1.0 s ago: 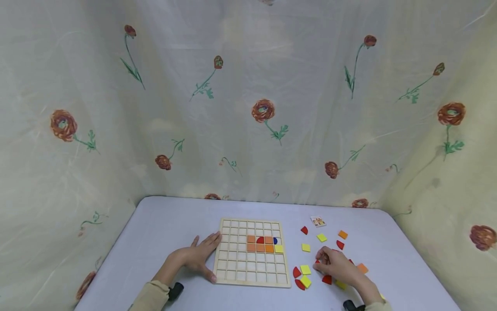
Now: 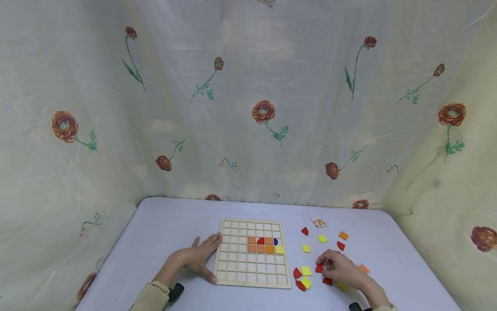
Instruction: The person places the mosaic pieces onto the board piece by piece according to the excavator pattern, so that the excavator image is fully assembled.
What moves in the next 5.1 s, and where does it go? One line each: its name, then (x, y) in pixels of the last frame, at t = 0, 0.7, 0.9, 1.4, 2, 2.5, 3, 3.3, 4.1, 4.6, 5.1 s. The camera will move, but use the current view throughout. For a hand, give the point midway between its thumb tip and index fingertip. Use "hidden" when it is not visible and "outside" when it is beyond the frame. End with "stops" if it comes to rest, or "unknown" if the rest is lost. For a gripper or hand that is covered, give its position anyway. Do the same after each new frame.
red quarter-circle tile: (319, 269) (317, 263) (312, 259) (285, 253) (255, 257) stops
right hand: (320, 261) (318, 258) (313, 254) (288, 247) (259, 252) (257, 251) (256, 251) (259, 250) (305, 243) stops

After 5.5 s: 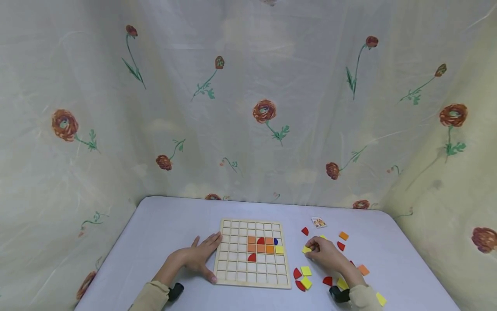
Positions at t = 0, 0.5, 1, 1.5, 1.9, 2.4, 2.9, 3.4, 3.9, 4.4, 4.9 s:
yellow square tile: (306, 250) (306, 251) (304, 251) (264, 258) stops
yellow square tile: (322, 237) (322, 237) (322, 237) (322, 237) (322, 237) (322, 238) (322, 239) (316, 239) (276, 256) (269, 257) (270, 258)
right hand: (307, 245) (307, 245) (303, 246) (267, 253) (264, 252) (306, 230) (323, 235) (316, 236) (279, 251) (273, 252) (273, 252)

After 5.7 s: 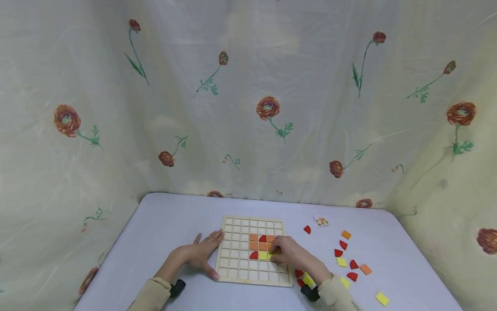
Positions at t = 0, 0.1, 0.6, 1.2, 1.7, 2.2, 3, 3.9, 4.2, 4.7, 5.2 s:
red quarter-circle tile: (308, 229) (308, 229) (307, 228) (306, 230) (288, 250) (283, 257) stops
red quarter-circle tile: (298, 273) (298, 273) (298, 273) (298, 273) (298, 273) (298, 273) (298, 273) (302, 267) (305, 266) (303, 262) (299, 265)
right hand: (273, 250) (274, 248) (307, 225) (306, 229) (289, 247) (284, 252) (292, 251) (303, 258) (302, 253) (302, 258) (299, 259)

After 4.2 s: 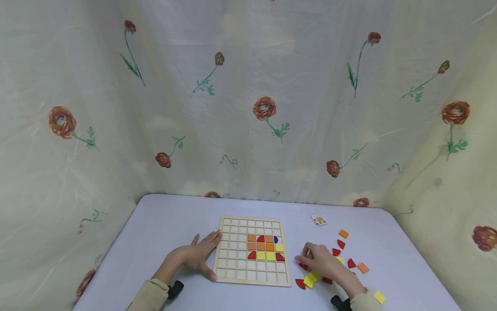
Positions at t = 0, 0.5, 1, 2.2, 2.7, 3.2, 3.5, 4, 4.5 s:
red quarter-circle tile: (303, 265) (301, 261) (297, 264) (280, 266) stops
yellow square tile: (315, 275) (315, 275) (315, 275) hidden hidden (317, 276) (320, 278) (310, 267) (273, 264)
right hand: (300, 253) (300, 257) (297, 259) (283, 259) (291, 257) (310, 271) (318, 272) (309, 262) (276, 258)

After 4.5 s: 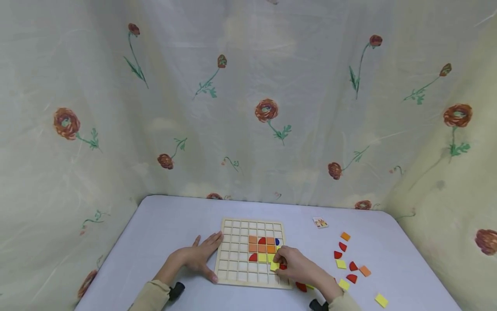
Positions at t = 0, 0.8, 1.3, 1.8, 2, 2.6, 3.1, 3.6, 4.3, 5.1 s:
yellow square tile: (311, 287) (311, 287) (310, 281) (308, 277) (293, 268) (265, 267) stops
red quarter-circle tile: (301, 287) (301, 287) (301, 287) (301, 287) (301, 287) (301, 287) (301, 287) (301, 287) (299, 282) (253, 268)
right hand: (277, 260) (280, 260) (309, 274) (307, 271) (293, 263) (268, 262) (267, 262) (286, 264) (300, 275) (256, 262)

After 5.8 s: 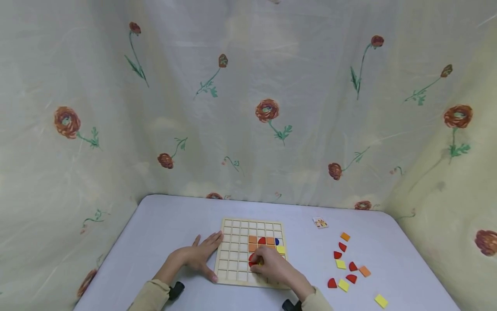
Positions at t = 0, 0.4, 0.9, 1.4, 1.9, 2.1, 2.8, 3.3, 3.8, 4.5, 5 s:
red quarter-circle tile: (332, 283) (332, 283) (331, 283) (331, 283) (329, 282) (323, 275) (262, 232) (254, 232) stops
right hand: (255, 259) (257, 257) (299, 263) (327, 275) (328, 274) (323, 269) (266, 228) (258, 227) (258, 226) (258, 226) (285, 242)

